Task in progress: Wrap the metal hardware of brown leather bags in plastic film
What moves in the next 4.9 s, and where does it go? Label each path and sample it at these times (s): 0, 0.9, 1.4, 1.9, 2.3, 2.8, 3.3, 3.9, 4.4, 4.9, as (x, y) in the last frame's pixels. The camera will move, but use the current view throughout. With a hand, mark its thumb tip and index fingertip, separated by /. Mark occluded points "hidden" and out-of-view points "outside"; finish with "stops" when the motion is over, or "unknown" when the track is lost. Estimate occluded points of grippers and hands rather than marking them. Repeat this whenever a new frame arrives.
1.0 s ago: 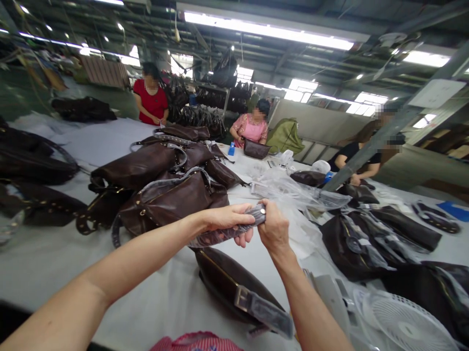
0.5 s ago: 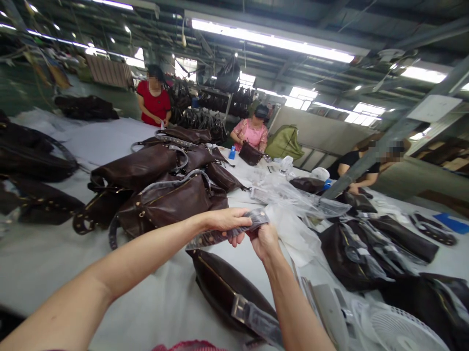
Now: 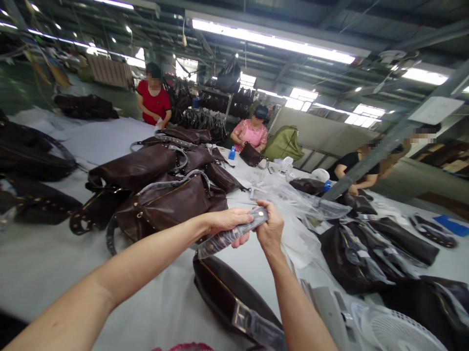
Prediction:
brown leather bag with film-wrapped buckle strap: (231, 291) (231, 290) (228, 284) (223, 281) (232, 286) (232, 290) (233, 306) (231, 306) stops
left hand: (258, 219)/(255, 224) (250, 223)/(246, 236) (251, 225)/(245, 227) (245, 234)/(243, 235) (255, 261)/(255, 261) (254, 262)/(252, 263) (255, 283)/(248, 283) (255, 308)/(252, 310) (252, 308)/(255, 319) unknown
right hand: (256, 214)/(256, 205) (249, 223)/(244, 208) (251, 226)/(250, 214) (244, 227)/(244, 222) (256, 259)/(251, 252) (262, 344)/(256, 315) (278, 324)/(269, 318) (266, 310)/(258, 291) (268, 314)/(261, 286) (261, 310)/(256, 281)

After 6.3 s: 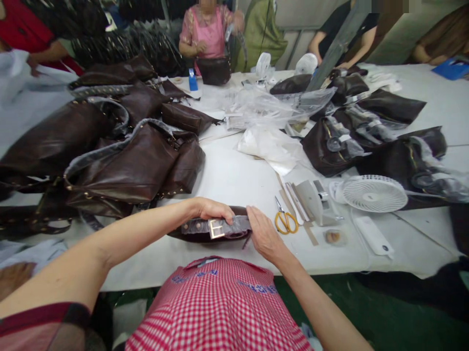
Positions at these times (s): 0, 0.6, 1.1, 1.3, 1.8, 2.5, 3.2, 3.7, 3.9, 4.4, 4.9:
brown leather bag with film-wrapped buckle strap: (211, 226) (212, 225) (210, 227) (213, 228) (213, 229) (205, 233) (207, 233) (213, 239) (208, 237) (210, 236) (213, 240)
left hand: (230, 226)/(234, 229) (229, 221)/(236, 223) (230, 221)/(236, 222) (232, 221)/(236, 222) (235, 217)/(235, 224) (221, 216)/(223, 217) (222, 226)/(222, 223) (221, 217)/(220, 216) (222, 219)/(221, 219) (221, 215)/(225, 218) (223, 223)/(227, 218)
right hand: (255, 228)/(247, 209) (254, 239)/(261, 220) (254, 229)/(250, 211) (238, 233)/(236, 215) (233, 225)/(231, 214) (238, 222)/(236, 210) (242, 216)/(242, 212) (241, 220)/(235, 215) (235, 223)/(227, 218) (231, 221)/(228, 218) (233, 219)/(229, 211)

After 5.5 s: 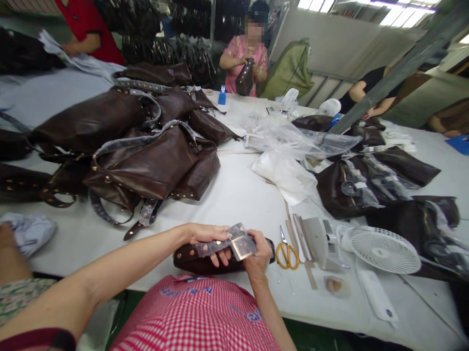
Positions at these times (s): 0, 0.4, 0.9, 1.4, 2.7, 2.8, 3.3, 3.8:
brown leather bag with film-wrapped buckle strap: (221, 256) (221, 249) (225, 255) (224, 257) (224, 253) (225, 254) (224, 255) (223, 246)
left hand: (232, 237)/(239, 241) (230, 236)/(226, 238) (230, 251)/(230, 250) (235, 249)/(231, 256) (230, 265)/(230, 264) (230, 263)/(230, 263) (236, 257)/(231, 261) (235, 233)/(232, 238)
right hand: (244, 239)/(244, 236) (260, 238)/(256, 229) (249, 254)/(235, 228) (247, 256)/(234, 229) (253, 253)/(256, 262) (246, 257)/(252, 266) (243, 259)/(249, 266) (265, 230)/(262, 223)

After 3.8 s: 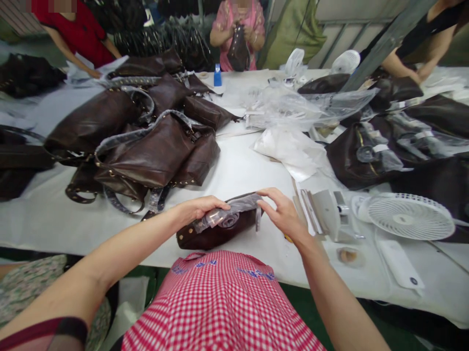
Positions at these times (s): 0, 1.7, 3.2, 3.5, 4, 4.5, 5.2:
brown leather bag with film-wrapped buckle strap: (218, 222) (238, 218) (233, 216) (229, 215) stops
tan and white paper strip: hidden hidden (267, 233) (268, 231) (247, 230) (247, 228) (242, 221)
left hand: (230, 211)/(229, 216) (251, 208)/(240, 214) (243, 207)/(237, 211) stops
right hand: (258, 204)/(255, 198) (315, 217)/(313, 218) (276, 246)/(276, 243) (274, 243)/(273, 245) (249, 232)/(252, 246) (251, 233)/(252, 248) (239, 214)/(239, 226)

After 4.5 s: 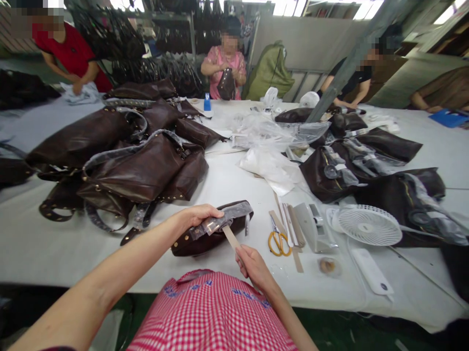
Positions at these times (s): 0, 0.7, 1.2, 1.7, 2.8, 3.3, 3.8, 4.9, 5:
brown leather bag with film-wrapped buckle strap: (213, 229) (214, 231) (215, 231) (214, 230) (214, 237) stops
tan and white paper strip: (233, 241) (229, 235) (227, 231) (223, 226) (232, 242) (233, 246) stops
left hand: (224, 218)/(223, 222) (227, 219)/(225, 222) (231, 221)/(226, 223) (228, 225)/(224, 227) (231, 250)/(227, 253) (231, 248)/(225, 236) (231, 249)/(225, 241) (231, 250)/(229, 243) (231, 250)/(231, 244)
right hand: (237, 246)/(238, 261) (225, 228)/(226, 240) (226, 228)/(235, 231) (233, 241)/(227, 242) (230, 250)/(235, 253) (231, 250)/(237, 253) (233, 245)/(239, 251) (235, 237)/(233, 244) (235, 239)/(232, 244)

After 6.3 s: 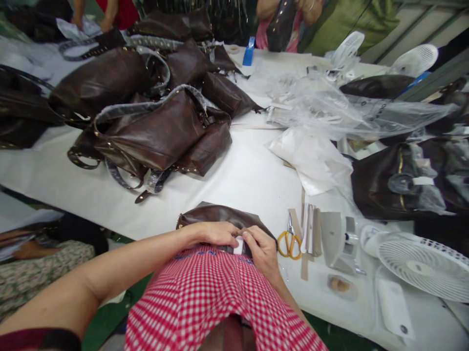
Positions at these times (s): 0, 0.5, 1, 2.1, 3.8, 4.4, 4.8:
brown leather bag with film-wrapped buckle strap: (226, 226) (226, 226) (226, 229) (227, 230) (246, 237) (236, 242) (232, 242)
tan and white paper strip: (238, 246) (237, 251) (236, 252) (238, 238) (254, 238) (253, 244) (250, 244)
left hand: (237, 246)/(240, 246) (235, 251)/(235, 251) (232, 253)/(235, 252) (241, 238)/(241, 242) (259, 234)/(251, 236) (256, 244)/(248, 238) (251, 244)/(247, 242)
right hand: (245, 233)/(239, 238) (245, 248)/(236, 249) (241, 263)/(232, 257) (238, 245)/(236, 242) (363, 269)/(364, 278) (269, 260)/(265, 267) (254, 247)/(251, 256)

